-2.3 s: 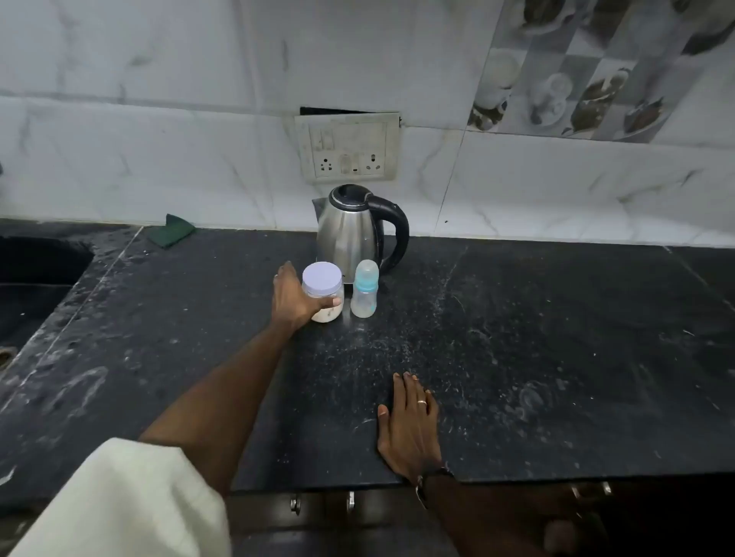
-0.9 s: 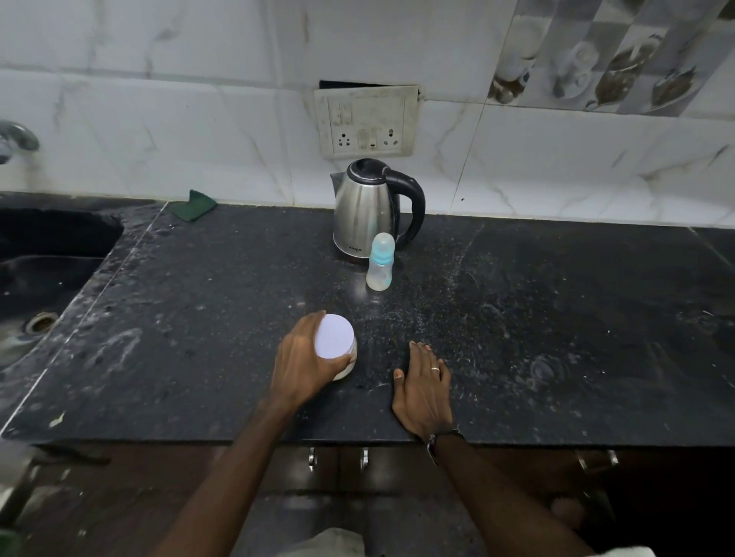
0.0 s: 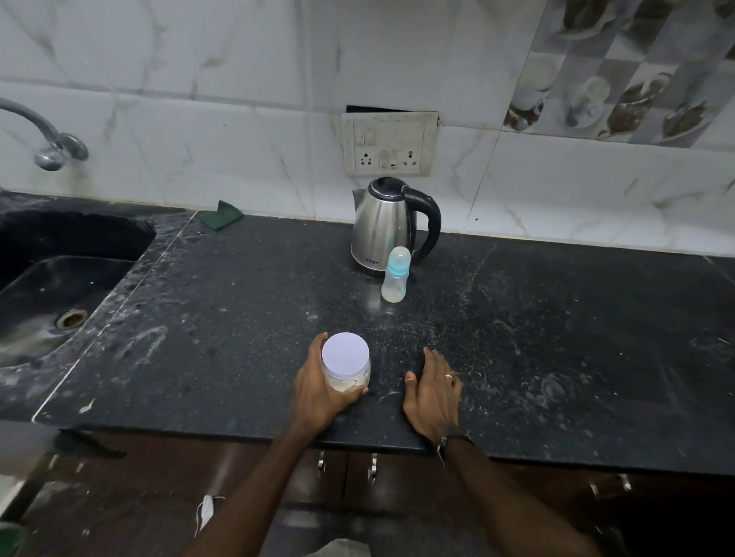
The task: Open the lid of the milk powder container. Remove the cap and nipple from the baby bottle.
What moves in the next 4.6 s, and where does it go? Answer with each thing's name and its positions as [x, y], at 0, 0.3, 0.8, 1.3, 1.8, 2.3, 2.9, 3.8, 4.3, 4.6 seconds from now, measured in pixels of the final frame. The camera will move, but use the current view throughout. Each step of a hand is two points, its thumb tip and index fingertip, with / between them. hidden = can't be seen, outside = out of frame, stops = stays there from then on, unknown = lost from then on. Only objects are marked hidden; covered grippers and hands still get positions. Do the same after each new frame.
round lavender jar lid: [346, 353] [340, 354] [331, 350] [330, 351] [328, 356] [326, 361] [343, 353] [382, 406] stops
right hand: [412, 372]/[427, 352] [338, 333]/[362, 337] [316, 352]/[344, 343] [320, 359]/[334, 336] [316, 349]/[333, 338] [317, 367]/[319, 350] [341, 373]/[321, 334] [380, 435]/[388, 412] [388, 319]/[401, 310] [398, 263]/[413, 242]

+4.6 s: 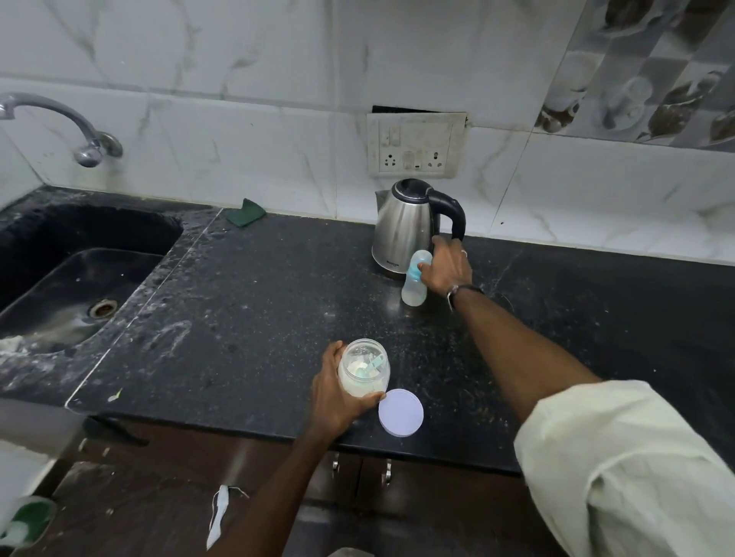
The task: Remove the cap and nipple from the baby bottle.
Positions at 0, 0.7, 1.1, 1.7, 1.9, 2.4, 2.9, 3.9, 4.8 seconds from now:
clear baby bottle: [415, 291] [421, 312] [435, 364] [438, 384] [444, 379] [443, 379] [437, 380] stops
clear bottle cap: [420, 260] [424, 283] [439, 334] [443, 354] [442, 354] [445, 352] [448, 349] [498, 392] [501, 389]
bottle nipple with turquoise ring: [416, 273] [420, 294] [435, 346] [439, 367] [439, 367] [441, 367] [442, 367] [446, 362] [439, 356]
left hand: [385, 398]/[340, 342] [386, 400]/[344, 344] [388, 401]/[343, 342] [455, 397]/[414, 339] [460, 393]/[433, 338] [456, 384]/[432, 357] [455, 387]/[431, 360] [454, 388]/[431, 354] [448, 387]/[432, 370]
right hand: [421, 267]/[436, 246] [415, 296]/[423, 275] [431, 346]/[433, 321] [433, 366]/[436, 338] [436, 367]/[440, 341] [421, 336]/[445, 346] [448, 358]/[445, 335] [478, 415]/[511, 372] [431, 353]/[449, 352]

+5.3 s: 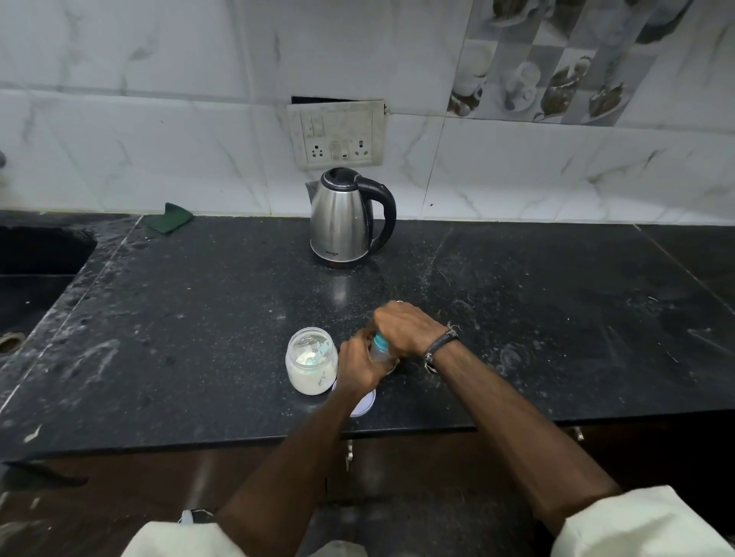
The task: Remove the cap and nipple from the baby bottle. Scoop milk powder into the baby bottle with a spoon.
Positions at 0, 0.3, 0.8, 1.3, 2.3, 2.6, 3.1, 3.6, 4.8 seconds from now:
bottle nipple with turquoise ring: [381, 341] [380, 338] [378, 334] [379, 333] [412, 386] stops
left hand: [400, 360]/[379, 338] [400, 358]/[379, 337] [399, 359]/[381, 344] [397, 361]/[378, 342] [401, 365]/[374, 332] [403, 366]/[372, 329] [408, 362]/[362, 312] [347, 375]/[258, 335] [338, 374]/[307, 338]
right hand: [387, 346]/[381, 332] [373, 330]/[382, 319] [372, 347]/[365, 336] [381, 337]/[386, 324] [417, 395]/[412, 369] [418, 400]/[412, 367] [413, 396]/[414, 348] [343, 330]/[344, 319] [315, 342]/[316, 325]

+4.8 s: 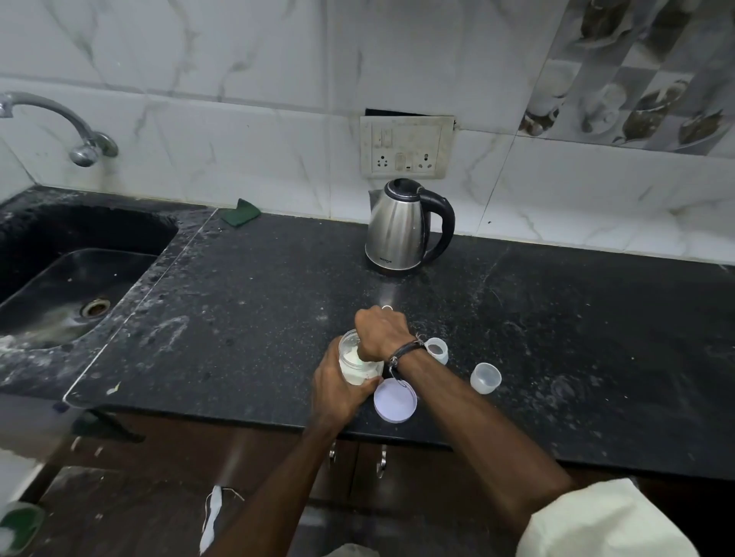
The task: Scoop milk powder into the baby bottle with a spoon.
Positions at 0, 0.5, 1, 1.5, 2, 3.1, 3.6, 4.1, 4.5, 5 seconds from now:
small pale green scoop: hidden hidden hidden [369, 345] [431, 330] hidden hidden hidden hidden hidden
left hand: [384, 378]/[358, 338] [383, 374]/[354, 337] [385, 377]/[356, 338] [385, 384]/[357, 343] [405, 381]/[340, 324] [454, 366]/[434, 334] stops
right hand: [365, 343]/[367, 327] [358, 341]/[363, 332] [358, 343]/[378, 349] [388, 339]/[415, 357] [454, 331]/[465, 351] [453, 339]/[450, 333] [448, 351]/[449, 351] [446, 348]/[448, 351] [448, 348]/[446, 351] [441, 347]/[443, 343]

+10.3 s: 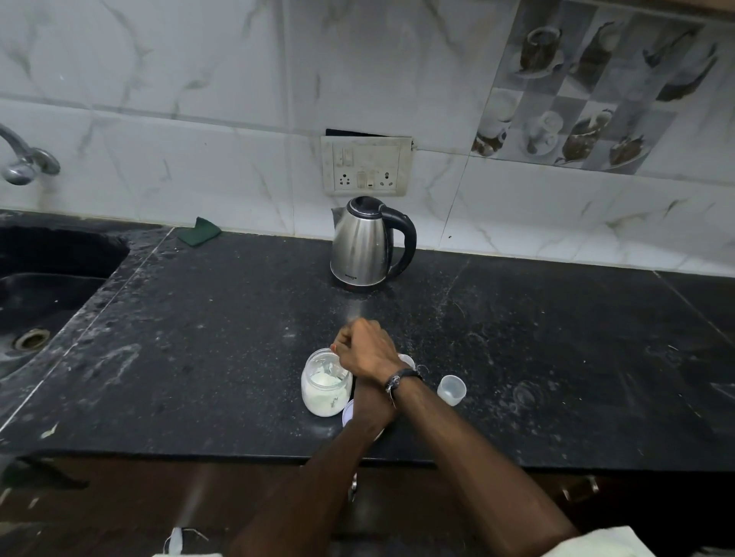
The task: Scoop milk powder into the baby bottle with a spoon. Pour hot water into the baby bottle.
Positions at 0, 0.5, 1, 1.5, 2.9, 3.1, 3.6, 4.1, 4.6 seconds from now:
steel electric kettle with black handle: [362, 243] [362, 243] [362, 240] [364, 239] [400, 298] [414, 304] [457, 306] [463, 323] [464, 326]
right hand: [340, 347]/[340, 356] [363, 304]/[366, 324] [406, 206]/[408, 224] [396, 196]/[400, 226] [453, 269]/[448, 288] [468, 269]/[468, 285] [500, 250]/[515, 263] [486, 263]/[497, 277] [479, 267]/[495, 281]

